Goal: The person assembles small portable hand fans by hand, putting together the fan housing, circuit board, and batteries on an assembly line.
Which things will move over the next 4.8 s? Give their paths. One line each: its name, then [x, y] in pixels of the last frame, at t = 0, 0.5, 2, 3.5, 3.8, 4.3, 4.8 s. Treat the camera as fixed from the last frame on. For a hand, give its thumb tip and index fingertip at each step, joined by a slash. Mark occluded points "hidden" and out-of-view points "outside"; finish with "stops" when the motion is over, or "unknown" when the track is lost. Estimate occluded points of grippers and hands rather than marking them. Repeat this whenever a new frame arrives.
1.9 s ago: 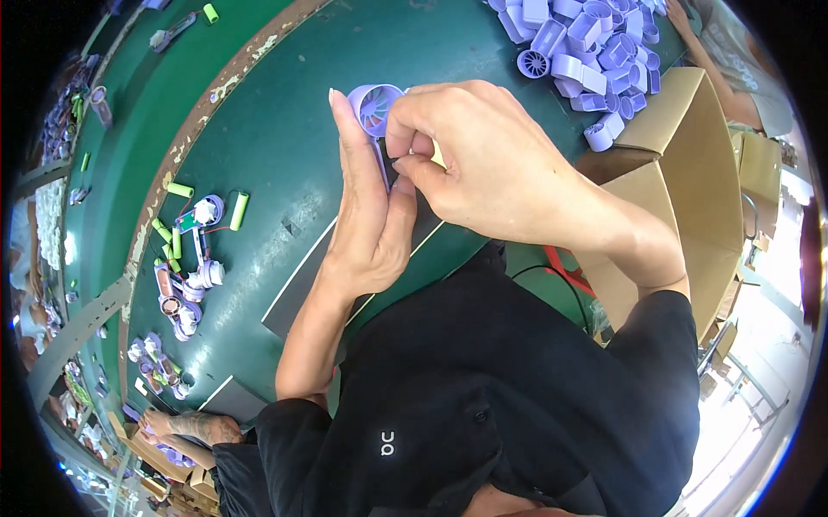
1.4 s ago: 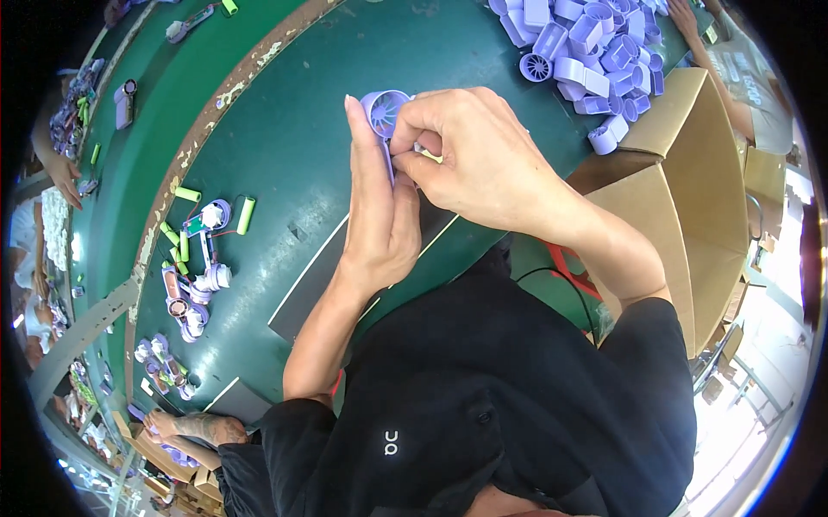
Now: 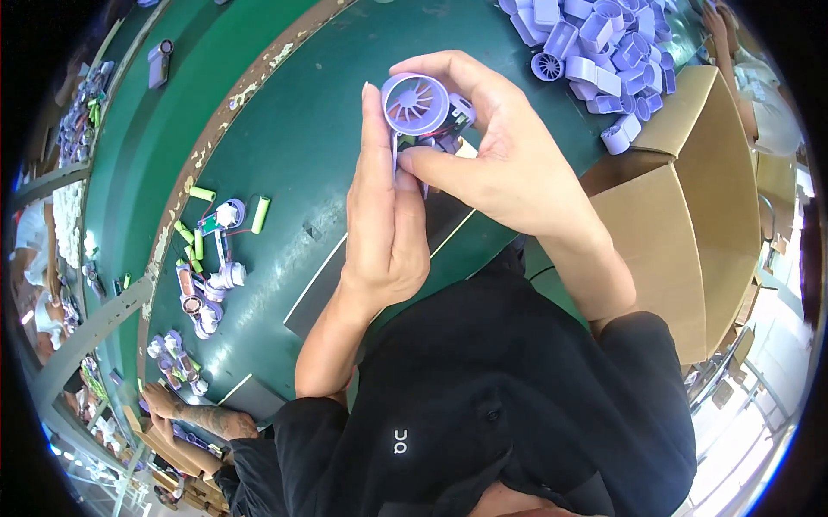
purple fan housing: [414, 127] [400, 126] [366, 141] [429, 177] [430, 156] [408, 178] [412, 167]
fan front with circuit board and wired battery: [452, 123] [440, 125] [410, 135] [446, 193] [441, 183] [427, 191] [429, 185]
left hand: [400, 174]/[374, 88] [394, 164]/[363, 89] [388, 156]/[340, 100] [466, 194]/[429, 135] [456, 186]/[418, 129] [461, 211]/[398, 150] [435, 206]/[405, 136]
right hand: [413, 148]/[403, 77] [401, 147]/[392, 93] [408, 137]/[406, 95] [398, 78]/[439, 114] [404, 61]/[436, 111] [403, 72]/[427, 131] [417, 79]/[441, 110]

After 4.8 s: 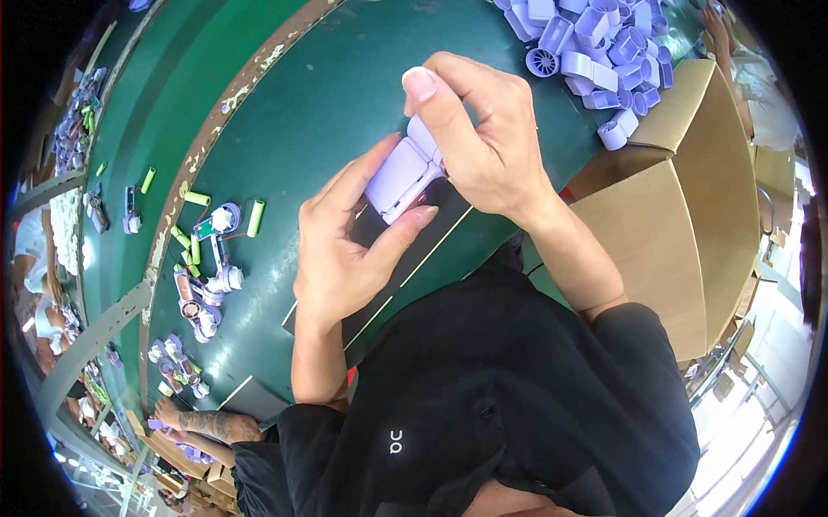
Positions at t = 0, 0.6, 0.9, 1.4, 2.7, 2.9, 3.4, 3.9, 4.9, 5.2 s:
purple fan housing: [404, 171] [354, 144] [257, 157] [136, 165] hidden hidden hidden hidden outside outside
fan front with circuit board and wired battery: [422, 189] [341, 154] [257, 164] [128, 174] hidden hidden hidden hidden hidden hidden
long black foam sheet with yellow backing: [388, 256] [388, 256] [388, 256] [366, 255] [372, 252] [365, 271] [378, 249] stops
small black foam pad: hidden hidden hidden hidden hidden hidden hidden hidden [484, 187] [527, 153]
left hand: [429, 209]/[397, 138] [364, 180]/[378, 131] [278, 186]/[293, 132] [157, 177]/[155, 137] [180, 9]/[163, 16] [164, 157]/[134, 140] [408, 246]/[397, 223] [407, 243]/[396, 209] [454, 39]/[439, 20] [400, 32]/[382, 13]
right hand: [406, 81]/[432, 112] [411, 79]/[416, 52] [464, 84]/[454, 81] [436, 170]/[436, 151] [443, 177]/[436, 152] [434, 186]/[427, 170] [439, 189]/[437, 162] [442, 192]/[431, 162] [492, 195]/[493, 184] [530, 196]/[540, 155]

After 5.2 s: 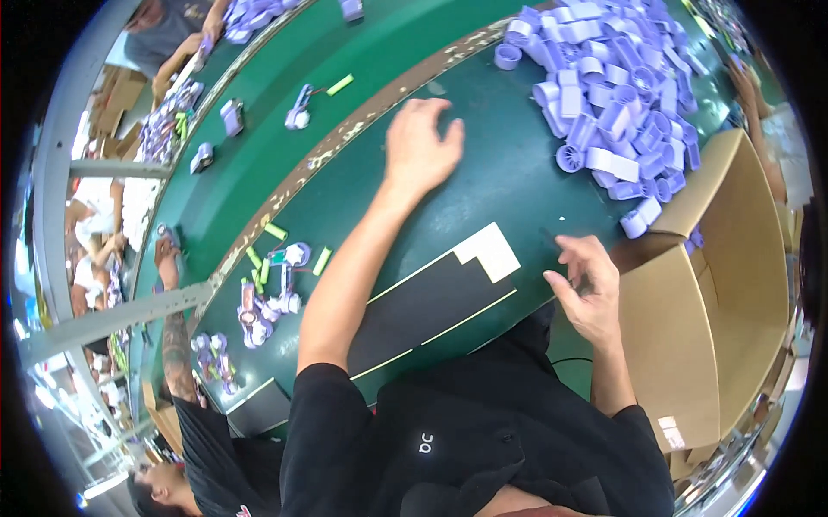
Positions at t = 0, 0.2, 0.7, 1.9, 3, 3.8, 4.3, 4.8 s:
small black foam pad: [549, 238] [533, 191] [339, 187] [578, 184] [584, 141] hidden hidden hidden
fan front with circuit board and wired battery: [285, 287] [285, 287] [285, 287] [526, 234] [523, 212] [481, 184] [482, 185] [486, 191]
purple fan housing: [508, 56] [508, 56] [508, 56] [516, 36] [394, 221] [442, 232] [440, 229] [449, 226]
left hand: [456, 123]/[443, 103] [314, 163]/[302, 152] [273, 296]/[261, 288] [521, 46]/[488, 18] [374, 211]/[397, 201] [430, 231]/[452, 192] [445, 244]/[436, 186] [454, 245]/[432, 186]
right hand: [549, 275]/[558, 240] [523, 258]/[541, 196] [383, 246]/[338, 189] [539, 247]/[582, 191] [540, 223]/[591, 148] [492, 191]/[549, 74] [492, 194]/[557, 78] [495, 198]/[559, 88]

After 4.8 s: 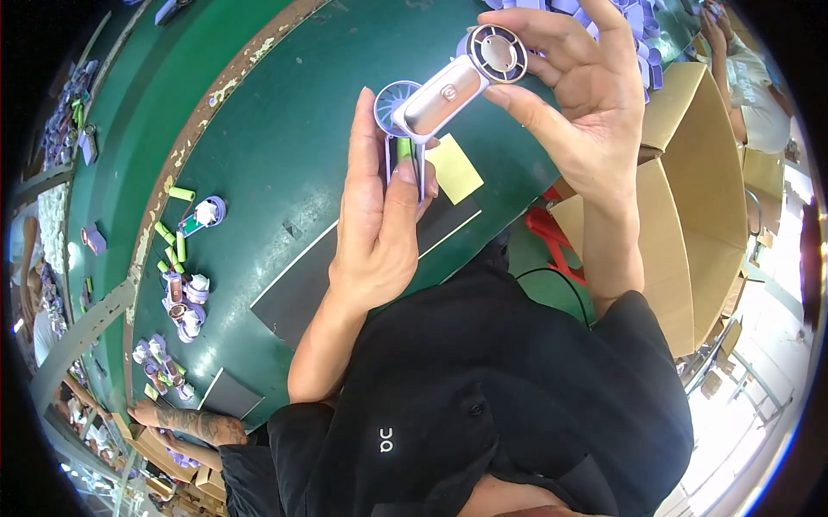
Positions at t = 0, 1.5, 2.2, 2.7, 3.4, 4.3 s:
small black foam pad: hidden [401, 55] [440, 126] [413, 167] [394, 173] hidden
fan front with circuit board and wired battery: [457, 85] [455, 148] [428, 146] [411, 147] hidden hidden
purple fan housing: [402, 137] [420, 153] [391, 144] [388, 141] [377, 140] [380, 143]
left hand: [407, 164]/[369, 92] [425, 194]/[388, 110] [397, 176]/[361, 108] [389, 192]/[343, 108] [393, 194]/[343, 116] [397, 175]/[342, 122]
right hand: [476, 91]/outside [450, 149]/[419, 74] [458, 149]/[457, 118] [435, 170]/[431, 158] [422, 161]/[426, 160] [403, 167]/[404, 162]

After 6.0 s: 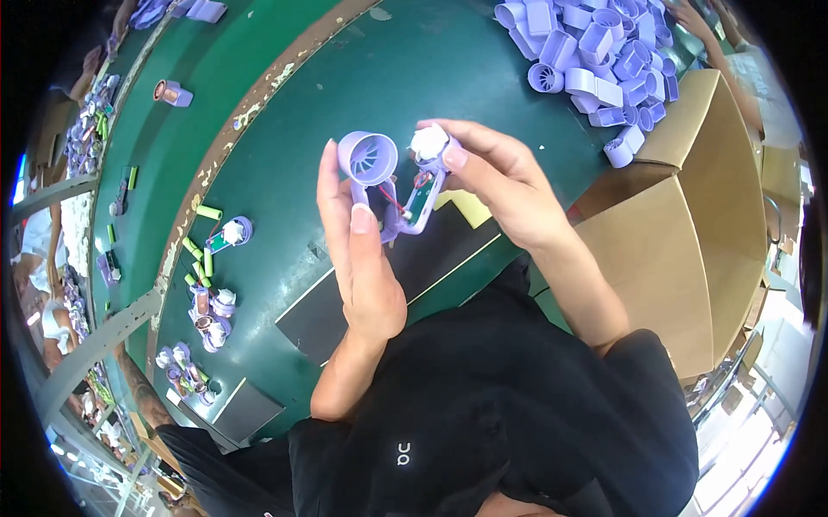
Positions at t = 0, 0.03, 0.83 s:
fan front with circuit board and wired battery: [426, 181] [424, 182] [425, 163]
left hand: [361, 202]/[330, 145] [360, 197]/[331, 145] [410, 197]/[364, 140]
right hand: [446, 148]/[411, 143] [452, 148]/[419, 126] [417, 175]/[419, 139]

